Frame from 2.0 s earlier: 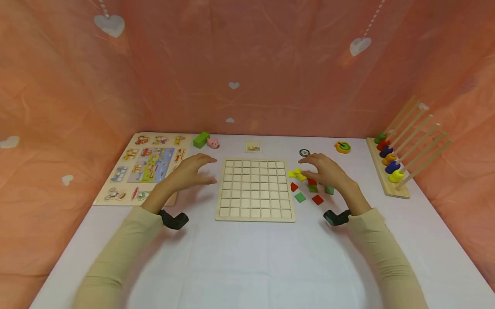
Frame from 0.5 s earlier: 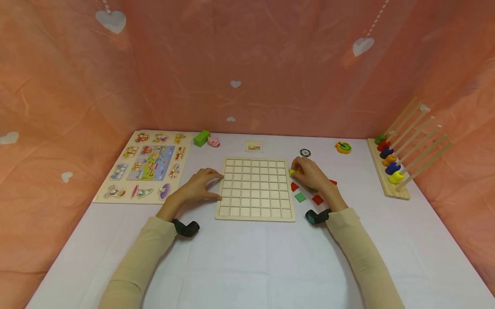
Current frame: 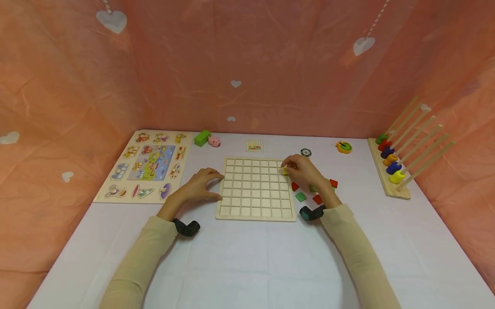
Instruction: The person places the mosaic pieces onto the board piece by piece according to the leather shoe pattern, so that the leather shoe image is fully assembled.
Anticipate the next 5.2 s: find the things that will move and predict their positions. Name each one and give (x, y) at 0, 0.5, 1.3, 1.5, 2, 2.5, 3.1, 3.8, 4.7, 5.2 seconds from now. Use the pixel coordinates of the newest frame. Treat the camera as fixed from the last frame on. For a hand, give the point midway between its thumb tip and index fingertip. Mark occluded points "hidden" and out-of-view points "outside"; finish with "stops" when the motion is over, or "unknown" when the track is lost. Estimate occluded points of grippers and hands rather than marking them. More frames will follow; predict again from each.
yellow triangular mosaic tile: (284, 172) (248, 177) (237, 185) stops
yellow triangular mosaic tile: (298, 171) (298, 171) (298, 171) (298, 171) (298, 171) (298, 171) (298, 171) (299, 170) (265, 176) (255, 182)
right hand: (280, 168) (245, 175) (232, 181) (232, 183) (231, 186) (253, 170) (290, 165) (295, 170) (262, 173) (252, 181)

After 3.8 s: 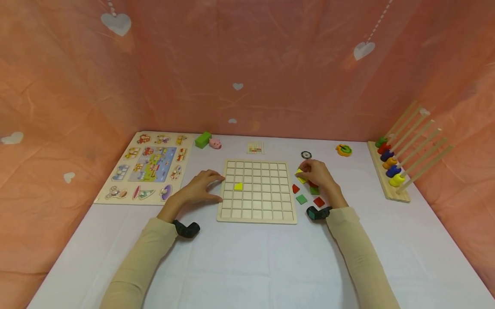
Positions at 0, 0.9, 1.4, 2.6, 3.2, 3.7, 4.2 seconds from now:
yellow triangular mosaic tile: (299, 173) (266, 178) (256, 184) stops
orange square mosaic tile: (310, 176) (310, 176) (310, 176) hidden (308, 176) (307, 175) (283, 173)
right hand: (296, 172) (263, 175) (252, 183) (285, 172) (306, 173) (303, 174) (279, 169)

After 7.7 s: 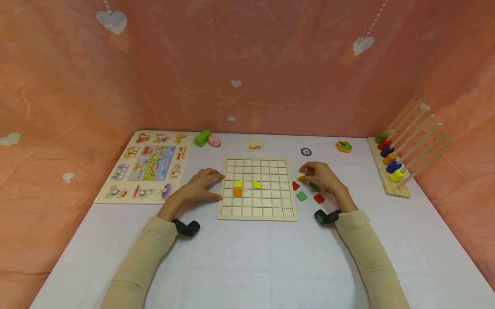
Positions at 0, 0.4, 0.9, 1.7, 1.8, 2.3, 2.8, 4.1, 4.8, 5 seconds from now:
yellow square mosaic tile: (300, 177) (300, 175) (276, 173) (247, 190) stops
green square mosaic tile: (302, 196) (302, 196) (302, 196) (302, 196) (302, 196) (302, 196) hidden (299, 194) (271, 188) (254, 191)
right hand: (297, 176) (296, 176) (274, 172) (244, 189) (244, 189) (243, 191) (258, 183) (298, 196) (270, 186) (252, 189)

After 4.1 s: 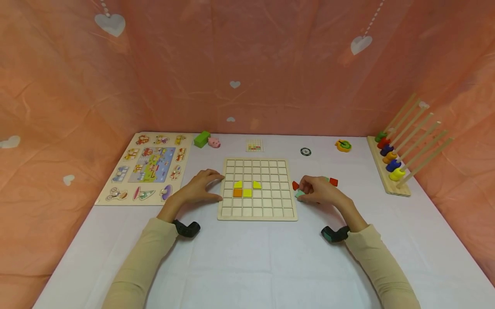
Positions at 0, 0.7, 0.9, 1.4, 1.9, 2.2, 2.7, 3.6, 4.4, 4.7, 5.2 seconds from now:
green square mosaic tile: (299, 194) (271, 188) (254, 191) (238, 200) stops
red square mosaic tile: (314, 180) (314, 180) (314, 180) (314, 180) (314, 180) (314, 180) (314, 180) (314, 180) (314, 180) (314, 179) (303, 174)
right hand: (298, 195) (270, 186) (252, 189) (234, 197) (233, 201) (234, 204) (233, 205) (265, 180) (306, 175) (307, 178) (296, 175)

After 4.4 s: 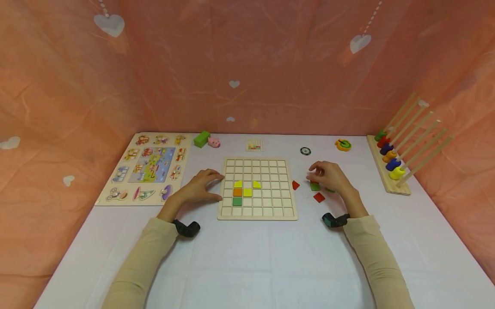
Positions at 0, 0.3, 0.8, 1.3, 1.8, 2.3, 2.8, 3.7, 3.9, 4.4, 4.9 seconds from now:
red square mosaic tile: (313, 180) (314, 179) (303, 173) (266, 186) (249, 201) stops
red square mosaic tile: (319, 197) (319, 197) (319, 197) (319, 197) (319, 197) (319, 197) (319, 197) (319, 197) (319, 197) (318, 196) (309, 190)
right hand: (306, 175) (307, 178) (295, 175) (260, 187) (243, 205) (245, 206) (252, 193) (318, 183) (318, 191) (318, 198) (307, 193)

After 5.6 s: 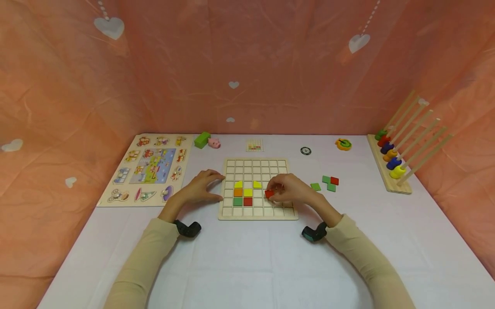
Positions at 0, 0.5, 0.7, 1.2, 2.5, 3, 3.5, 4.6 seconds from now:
red square mosaic tile: (270, 194) (259, 201) stops
light green square mosaic tile: (316, 187) (316, 187) (316, 187) (316, 187) (315, 186) (312, 184) (285, 188) (268, 202)
right hand: (266, 196) (255, 203) (255, 204) (256, 201) (311, 186) (308, 186) (281, 190) (265, 203)

